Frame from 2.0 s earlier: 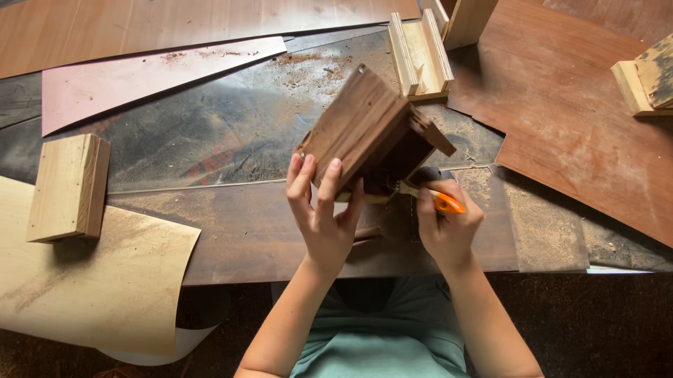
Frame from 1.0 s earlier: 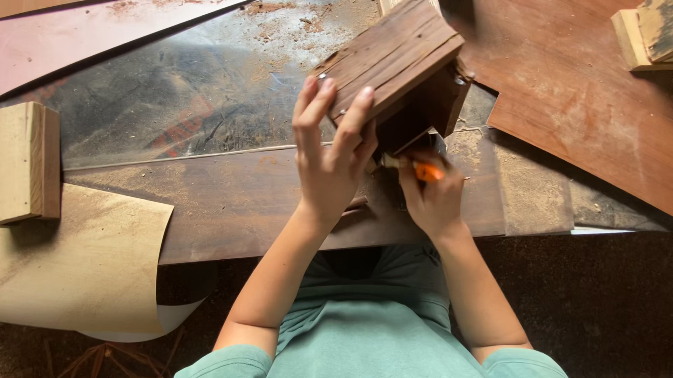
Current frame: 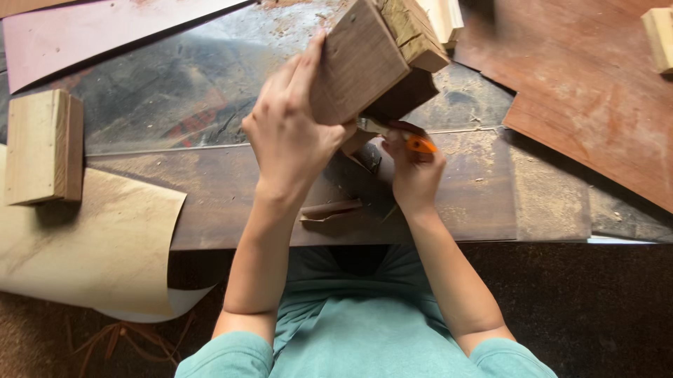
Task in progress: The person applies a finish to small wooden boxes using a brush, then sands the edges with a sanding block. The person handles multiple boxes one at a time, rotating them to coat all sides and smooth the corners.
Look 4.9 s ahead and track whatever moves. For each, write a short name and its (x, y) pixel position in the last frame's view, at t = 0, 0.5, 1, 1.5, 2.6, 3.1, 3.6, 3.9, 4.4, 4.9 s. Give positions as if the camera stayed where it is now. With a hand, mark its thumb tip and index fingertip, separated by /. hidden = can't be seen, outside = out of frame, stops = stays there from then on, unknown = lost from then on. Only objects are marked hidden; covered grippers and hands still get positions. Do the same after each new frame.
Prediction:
dark brown wooden box: (370, 65) (358, 83) (342, 102) (339, 95) (339, 103) (334, 96) (336, 96) (336, 101) (317, 78) (311, 61)
paintbrush with orange-tipped handle: (394, 134) (365, 141) (368, 148) (356, 180) (408, 164) (388, 148) (426, 136) (428, 145) (458, 132) (400, 168)
left hand: (339, 116)/(315, 30) (361, 115)/(321, 62) (315, 145)/(310, 124) (323, 146)/(308, 123) (342, 175)/(332, 162) (319, 145)/(338, 134) (318, 123)/(330, 112) (325, 121)/(322, 108) (316, 82)/(321, 82) (386, 100)/(372, 123)
right hand: (395, 132)/(389, 127) (367, 135)/(366, 135) (368, 147)/(371, 144) (357, 171)/(359, 173) (400, 158)/(406, 158) (384, 148)/(392, 147) (429, 136)/(434, 140) (430, 150)/(435, 152) (453, 148)/(463, 143) (400, 167)/(405, 163)

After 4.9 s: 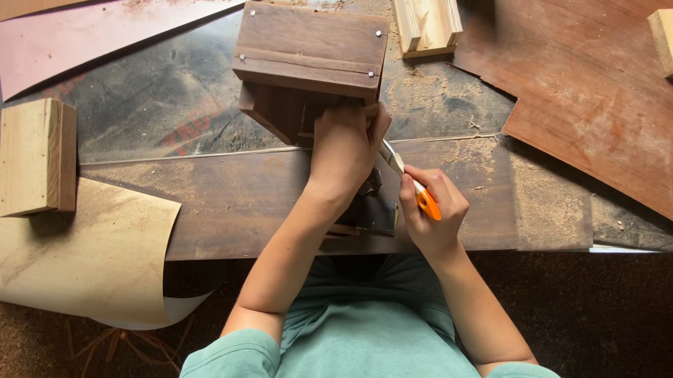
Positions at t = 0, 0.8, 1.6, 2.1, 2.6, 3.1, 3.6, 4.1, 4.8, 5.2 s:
dark brown wooden box: (310, 65) (329, 74) (418, 73) (424, 76) (443, 86) (482, 112) (484, 121) (483, 121) (464, 110) (420, 60)
paintbrush with orange-tipped handle: (405, 175) (356, 163) (388, 160) (450, 170) (432, 194) (487, 204) (470, 202) (591, 217) (480, 81) (461, 44)
left hand: (390, 105)/(375, 127) (298, 124)/(290, 123) (368, 126)/(373, 82) (373, 130)/(375, 86) (397, 133)/(425, 90) (456, 147)/(482, 115) (455, 155)/(477, 128) (426, 160)/(433, 120) (384, 125)/(381, 70) (381, 59)/(394, 24)
right hand: (405, 174)/(410, 170) (349, 159)/(352, 150) (379, 159)/(388, 152) (450, 161)/(452, 167) (430, 197)/(439, 199) (485, 196)/(490, 206) (473, 197)/(479, 198) (631, 234)/(620, 240) (479, 87)/(487, 103) (493, 19)/(500, 46)

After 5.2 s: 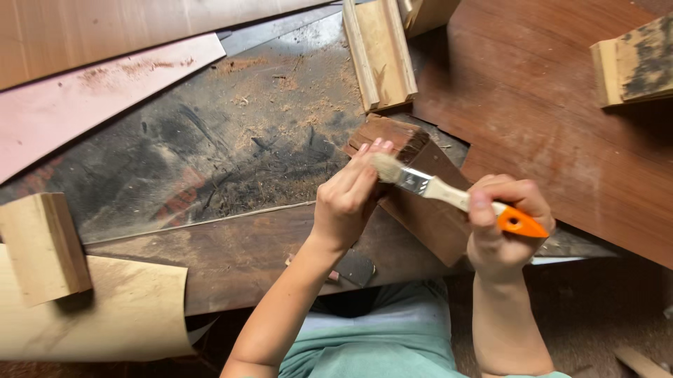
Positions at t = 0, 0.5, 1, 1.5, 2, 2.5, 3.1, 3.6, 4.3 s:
dark brown wooden box: (415, 187) (366, 142) (323, 239) (293, 237) (308, 180) (288, 159) (296, 186) (304, 207) (299, 211)
paintbrush with orange-tipped handle: (454, 195) (524, 209) (416, 201) (327, 252) (364, 218) (322, 188) (315, 208) (396, 173) (411, 194)
left hand: (376, 170)/(387, 148) (372, 184)/(402, 154) (314, 278)/(340, 262) (239, 215)/(271, 206) (239, 186)/(279, 174) (249, 183)/(248, 176) (279, 234)/(213, 174) (274, 251)/(241, 192) (314, 263)/(289, 181)
right hand: (485, 189)/(489, 199) (555, 190)/(560, 207) (427, 177)/(450, 196) (293, 238)/(328, 240) (378, 213)/(385, 210) (338, 184)/(336, 177) (323, 202)/(326, 193) (390, 160)/(394, 156) (414, 184)/(418, 180)

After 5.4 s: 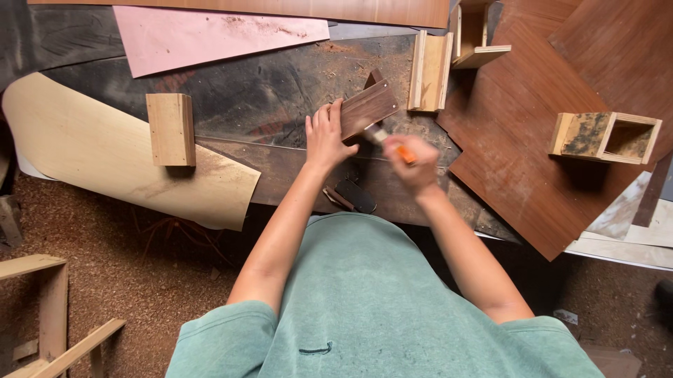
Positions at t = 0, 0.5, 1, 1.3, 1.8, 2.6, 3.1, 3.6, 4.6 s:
dark brown wooden box: (362, 107) (340, 108) (309, 126) (298, 130) (295, 147) (321, 129) (320, 122) (332, 113) (306, 107)
paintbrush with orange-tipped handle: (389, 143) (386, 115) (317, 117) (376, 104) (371, 151) (375, 126) (343, 112) (360, 101) (345, 85)
left hand: (355, 149)/(337, 100) (348, 131)/(335, 88) (281, 157)/(273, 127) (267, 160)/(259, 132) (268, 156)/(279, 141) (295, 147)/(307, 136) (295, 138)/(305, 124) (294, 133)/(302, 102) (328, 113)/(291, 97)
right hand: (387, 145)/(388, 142) (396, 116)/(392, 114) (325, 109)/(323, 110) (369, 95)/(372, 97) (371, 137)/(376, 141) (376, 113)/(381, 121) (341, 105)/(343, 107) (373, 94)/(369, 102) (346, 85)/(348, 84)

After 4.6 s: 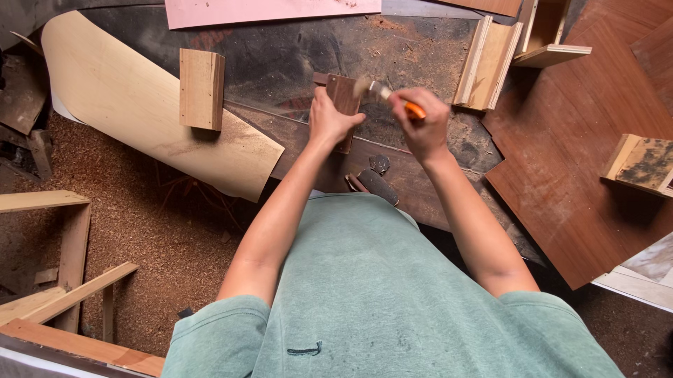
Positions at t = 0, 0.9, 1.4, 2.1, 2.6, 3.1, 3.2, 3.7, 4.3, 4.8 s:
dark brown wooden box: (340, 107) (326, 108) (315, 103) (297, 117) (299, 117) (299, 117) (295, 122) (318, 117) (322, 108) (320, 117)
paintbrush with orange-tipped handle: (390, 98) (381, 98) (366, 131) (328, 131) (377, 127) (350, 112) (355, 133) (387, 54) (400, 113) (396, 119)
left hand: (361, 118)/(326, 93) (321, 88)/(313, 86) (319, 100)/(277, 80) (283, 118)/(258, 117) (286, 113)/(262, 111) (289, 116)/(254, 103) (283, 119)/(250, 106) (318, 148)/(310, 106) (309, 121)/(286, 86) (286, 107)/(265, 96)
right hand: (392, 98)/(394, 97) (388, 93)/(385, 96) (365, 123)/(365, 127) (327, 124)/(331, 129) (374, 119)/(378, 124) (353, 103)/(354, 111) (358, 121)/(362, 127) (407, 38)/(400, 53) (411, 101)/(413, 112) (398, 101)/(401, 113)

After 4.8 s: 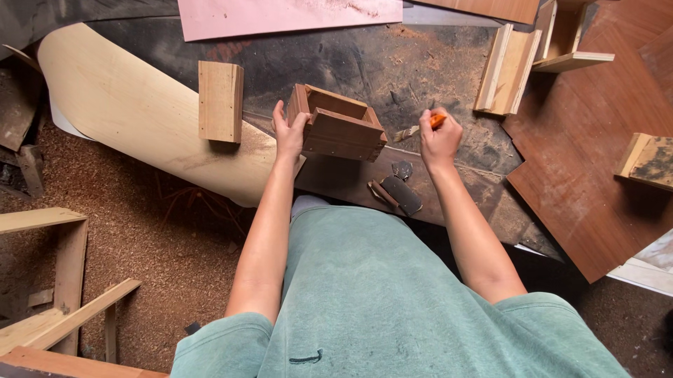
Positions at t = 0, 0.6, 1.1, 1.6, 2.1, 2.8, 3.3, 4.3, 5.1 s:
dark brown wooden box: (336, 124) (340, 129) (341, 129) (337, 130) (362, 123) (378, 112) (367, 105) (369, 126) (357, 133)
paintbrush with orange-tipped handle: (420, 127) (392, 116) (364, 118) (359, 91) (421, 129) (422, 123) (440, 123) (373, 144) (354, 145)
left hand: (304, 114)/(280, 103) (304, 106)/(298, 93) (296, 99)/(307, 81) (336, 114)/(306, 69) (344, 137)/(325, 97) (361, 130)/(335, 94) (355, 116)/(329, 89) (359, 126)/(331, 97) (333, 120)/(314, 114)
right hand: (423, 110)/(425, 121) (393, 100)/(390, 109) (369, 106)/(369, 107) (357, 76)/(358, 82) (428, 120)/(426, 124) (423, 111)/(423, 120) (449, 113)/(444, 119) (377, 146)/(380, 138) (358, 140)/(359, 138)

